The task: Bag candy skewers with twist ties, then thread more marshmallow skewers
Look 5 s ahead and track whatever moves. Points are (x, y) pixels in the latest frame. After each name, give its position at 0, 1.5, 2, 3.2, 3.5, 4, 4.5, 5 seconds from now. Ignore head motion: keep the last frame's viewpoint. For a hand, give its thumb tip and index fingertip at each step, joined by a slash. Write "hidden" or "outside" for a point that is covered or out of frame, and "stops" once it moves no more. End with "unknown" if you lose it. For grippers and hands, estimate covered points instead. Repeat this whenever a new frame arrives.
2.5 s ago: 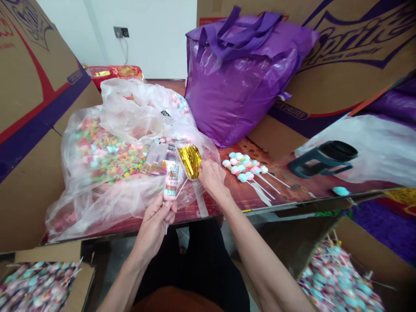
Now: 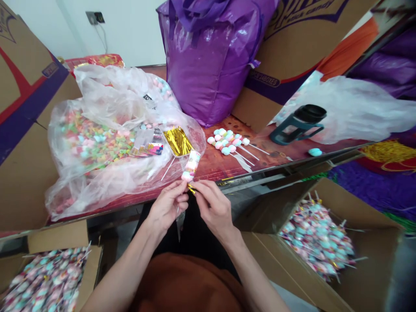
pastel marshmallow skewer: (218, 146) (218, 146) (218, 146) (218, 146) (218, 146) (218, 146) (220, 148) (222, 178)
clear printed candy sleeve: hidden hidden (184, 169) (206, 182) (199, 178) (203, 170) (193, 162) (194, 167)
left hand: (189, 182)/(185, 184) (154, 141)/(156, 143) (179, 171)/(180, 172) (199, 178)/(206, 183) (199, 175)/(192, 179) (195, 162)/(189, 169) (177, 158)/(179, 162) (179, 157)/(176, 164)

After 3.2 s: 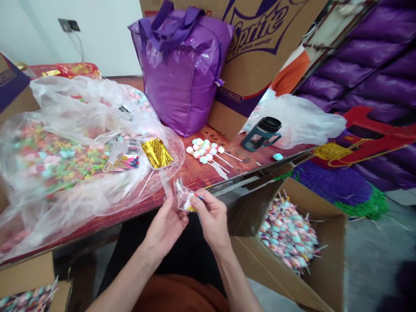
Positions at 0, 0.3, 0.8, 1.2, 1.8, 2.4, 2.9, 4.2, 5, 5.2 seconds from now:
pastel marshmallow skewer: (197, 155) (197, 155) (197, 155) (198, 157) (199, 189) (176, 193) (165, 189) (126, 174) (129, 170) (135, 169)
clear printed candy sleeve: (183, 195) (176, 191) (181, 182) (171, 174) (171, 180) (168, 189) (163, 186) (125, 172) (128, 169) (134, 168)
left hand: (175, 192)/(184, 195) (175, 189)/(170, 193) (171, 175)/(166, 182) (155, 170)/(157, 175) (155, 171)/(153, 178) (168, 181)/(167, 181) (165, 183)/(169, 186) (123, 185)/(128, 193) (130, 183)/(131, 189) (134, 181)/(132, 184)
right hand: (192, 196)/(190, 203) (195, 192)/(196, 204) (208, 173)/(206, 186) (213, 169)/(209, 171) (222, 201)/(218, 202) (194, 207)/(188, 209) (181, 209)/(183, 221) (159, 159)/(157, 162) (166, 149)/(164, 153) (156, 172)/(155, 178)

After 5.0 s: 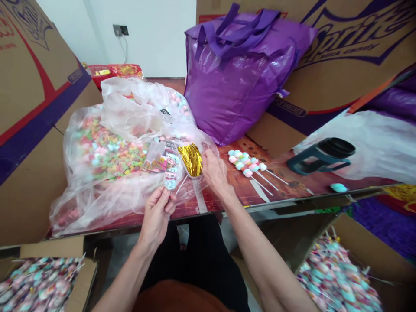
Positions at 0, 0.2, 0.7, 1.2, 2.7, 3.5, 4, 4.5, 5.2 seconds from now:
pastel marshmallow skewer: (171, 174) (175, 174) (202, 188) (209, 198) (217, 198) (239, 212) (280, 207) hidden hidden
clear printed candy sleeve: (171, 173) (175, 173) (202, 187) (209, 197) (217, 197) (239, 212) (280, 207) hidden hidden
clear printed candy sleeve: hidden hidden hidden hidden hidden hidden hidden (165, 158) (210, 206)
gold twist tie: hidden (188, 176) (189, 201) (200, 219) (210, 225) (236, 235) (276, 228) hidden hidden
left hand: (173, 189)/(170, 194) (175, 187)/(169, 188) (197, 203)/(191, 205) (204, 217)/(197, 220) (211, 212)/(210, 214) (241, 229)/(237, 219) (195, 178)/(200, 174) (168, 156)/(169, 158) (209, 199)/(209, 200)
right hand: (204, 157)/(201, 160) (198, 181)/(195, 188) (200, 208)/(198, 213) (204, 218)/(205, 224) (217, 220)/(210, 222) (241, 242)/(239, 240) (273, 239)/(272, 239) (272, 228)/(271, 225) (219, 211)/(215, 216)

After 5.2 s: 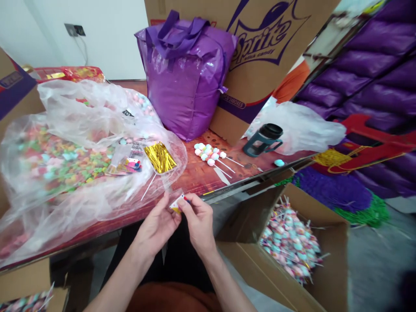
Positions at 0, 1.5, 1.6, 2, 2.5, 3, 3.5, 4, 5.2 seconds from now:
pastel marshmallow skewer: (204, 157) (203, 188) (202, 192) (201, 203) (198, 205) (197, 203) (196, 205) (193, 208) (184, 202)
clear printed candy sleeve: (173, 198) (168, 180) (168, 180) (170, 187) (166, 190) (164, 189) (162, 189) (163, 189) hidden
left hand: (172, 191)/(174, 192) (157, 174)/(156, 179) (158, 174)/(157, 180) (160, 179)/(158, 185) (157, 179)/(156, 184) (156, 179)/(153, 187) (154, 179)/(151, 188) (152, 180)/(151, 188) unknown
right hand: (180, 200)/(178, 205) (221, 203)/(217, 203) (221, 206)/(218, 207) (222, 214)/(218, 218) (220, 215)/(215, 218) (218, 217)/(214, 218) (216, 220)/(213, 220) (214, 223)/(211, 223) (204, 221)/(197, 217)

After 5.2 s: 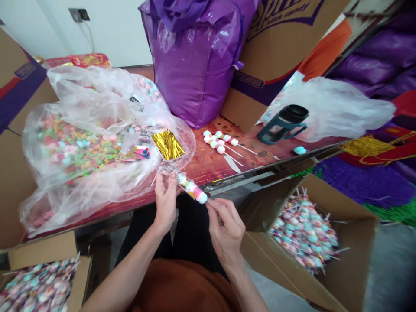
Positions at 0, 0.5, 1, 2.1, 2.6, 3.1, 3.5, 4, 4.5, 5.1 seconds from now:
pastel marshmallow skewer: (192, 188) (184, 185) (154, 169) (144, 156) (155, 157) (169, 163) (180, 168) (187, 171) (183, 169) (188, 217)
clear printed candy sleeve: hidden (181, 181) (153, 167) (144, 154) (156, 156) (170, 162) (181, 167) (187, 171) (183, 168) (187, 220)
gold twist tie: hidden hidden hidden (171, 148) (153, 171) (166, 178) (167, 180) (179, 188) (180, 189) (192, 190)
right hand: (212, 206)/(205, 203) (202, 198)/(202, 194) (166, 182)/(173, 195) (174, 148)/(170, 147) (159, 168)/(157, 168) (174, 181)/(174, 181) (178, 184)/(178, 189) (181, 187)/(186, 193) (189, 191)/(178, 189) (196, 191)/(193, 195)

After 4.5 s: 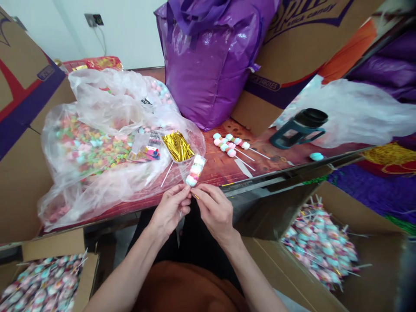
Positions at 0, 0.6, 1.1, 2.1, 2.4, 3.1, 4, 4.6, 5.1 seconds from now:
pastel marshmallow skewer: (195, 172) (202, 221) (220, 184) hidden hidden hidden hidden hidden hidden
pastel marshmallow skewer: (224, 147) (224, 147) (224, 147) (224, 147) (224, 147) (224, 147) (224, 147) (222, 181) (215, 193)
clear printed candy sleeve: (195, 171) (201, 225) (220, 183) hidden hidden hidden hidden hidden hidden
clear printed candy sleeve: hidden hidden hidden (183, 175) (186, 177) (194, 187) (192, 174) (182, 171) (187, 178)
gold twist tie: (192, 192) (206, 194) (224, 206) hidden hidden hidden hidden hidden hidden
left hand: (195, 188)/(190, 190) (189, 183)/(201, 200) (197, 181)/(198, 188) (183, 183)/(182, 183) (184, 185)/(180, 187) (193, 179)/(190, 191) (183, 162)/(179, 175) (172, 160)/(172, 170) (179, 166)/(175, 174)
right hand: (201, 194)/(189, 192) (210, 194)/(206, 199) (230, 212)/(226, 213) (187, 181)/(186, 179) (187, 186)/(189, 188) (211, 186)/(207, 200) (241, 157)/(240, 158) (242, 200)/(238, 201) (242, 210)/(237, 210)

